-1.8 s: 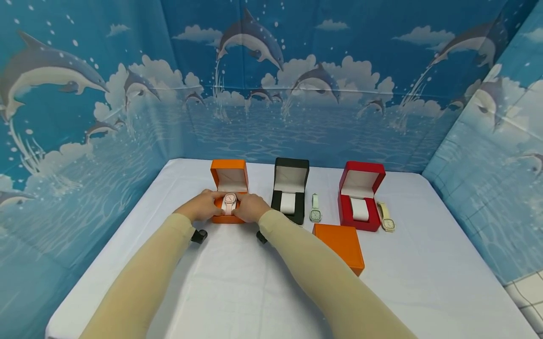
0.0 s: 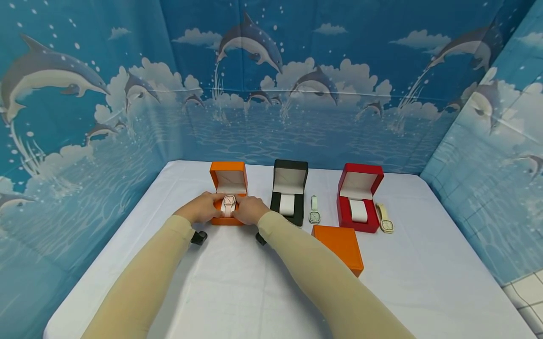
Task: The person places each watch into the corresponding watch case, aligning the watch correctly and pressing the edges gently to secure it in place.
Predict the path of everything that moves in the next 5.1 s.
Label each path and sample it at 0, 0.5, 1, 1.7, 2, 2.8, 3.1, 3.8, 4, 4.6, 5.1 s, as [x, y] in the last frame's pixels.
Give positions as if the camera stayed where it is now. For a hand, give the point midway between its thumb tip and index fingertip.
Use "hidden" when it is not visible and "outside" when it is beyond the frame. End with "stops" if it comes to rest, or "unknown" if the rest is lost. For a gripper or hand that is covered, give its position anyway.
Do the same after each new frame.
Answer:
left hand: [234, 205] [235, 204] [229, 195] [226, 160] [226, 162] [225, 164] [225, 165] [225, 167] stops
right hand: [240, 205] [239, 206] [249, 204] [250, 163] [249, 164] [249, 166] [249, 167] [248, 167] stops

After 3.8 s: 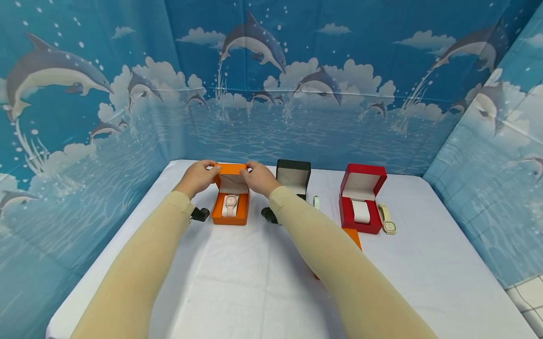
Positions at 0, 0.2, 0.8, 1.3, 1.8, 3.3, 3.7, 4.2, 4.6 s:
left hand: [228, 167] [228, 167] [228, 168] [228, 170] [228, 172] [226, 181] [226, 184] [224, 187] [225, 189]
right hand: [251, 167] [251, 168] [250, 170] [250, 171] [249, 174] [248, 184] [248, 187] [248, 190] [248, 192]

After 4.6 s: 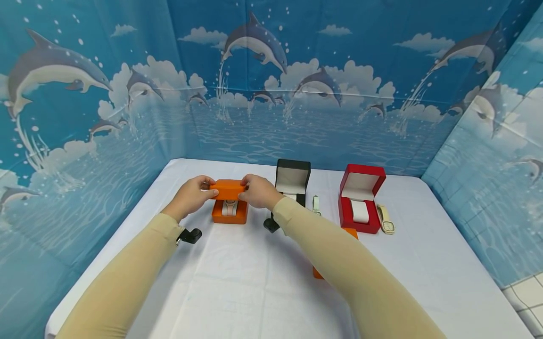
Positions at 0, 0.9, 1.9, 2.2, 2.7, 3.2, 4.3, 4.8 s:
pale green watch: [316, 206] [316, 206] [316, 206] [316, 206] [316, 206] [316, 206] [316, 206] [330, 204]
left hand: [225, 188] [224, 196] [225, 202] [228, 198] [257, 186] [281, 191] [296, 200] [296, 201]
right hand: [248, 191] [247, 199] [249, 207] [253, 201] [278, 190] [310, 195] [330, 218] [326, 218]

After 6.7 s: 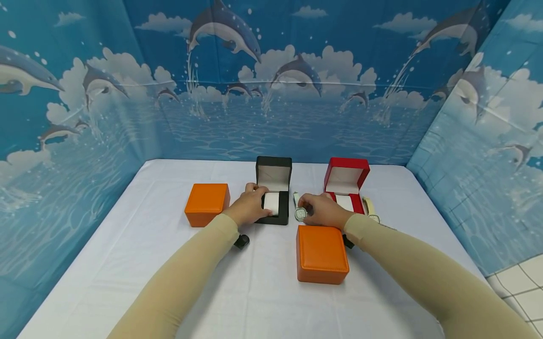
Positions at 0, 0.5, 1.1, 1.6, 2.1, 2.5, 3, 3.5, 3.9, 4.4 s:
pale green watch: [300, 213] [301, 213] [301, 212] [302, 209] [304, 207] [304, 205] [305, 201] [305, 198] [305, 195] [303, 192]
white watch cushion: [271, 202] [271, 202] [271, 202] [271, 203] [271, 201] [270, 199] [271, 197] [274, 194] stops
left hand: [280, 201] [280, 202] [280, 202] [281, 203] [280, 201] [280, 200] [280, 195] [282, 193] stops
right hand: [310, 217] [309, 217] [310, 216] [311, 213] [313, 209] [312, 208] [314, 203] [314, 201] [315, 198] [314, 194]

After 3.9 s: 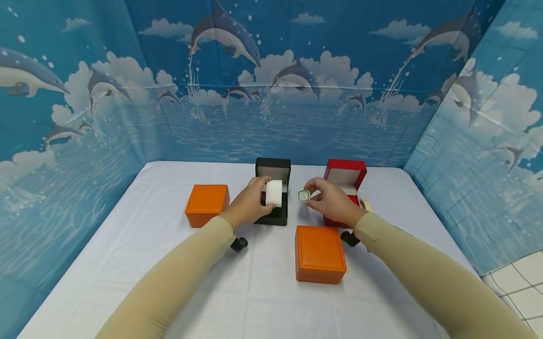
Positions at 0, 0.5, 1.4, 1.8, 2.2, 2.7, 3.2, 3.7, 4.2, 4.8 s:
pale green watch: [304, 196] [302, 192] [302, 186] [298, 187] [296, 189] stops
right hand: [313, 198] [312, 195] [311, 188] [307, 190] [305, 191] [303, 188] stops

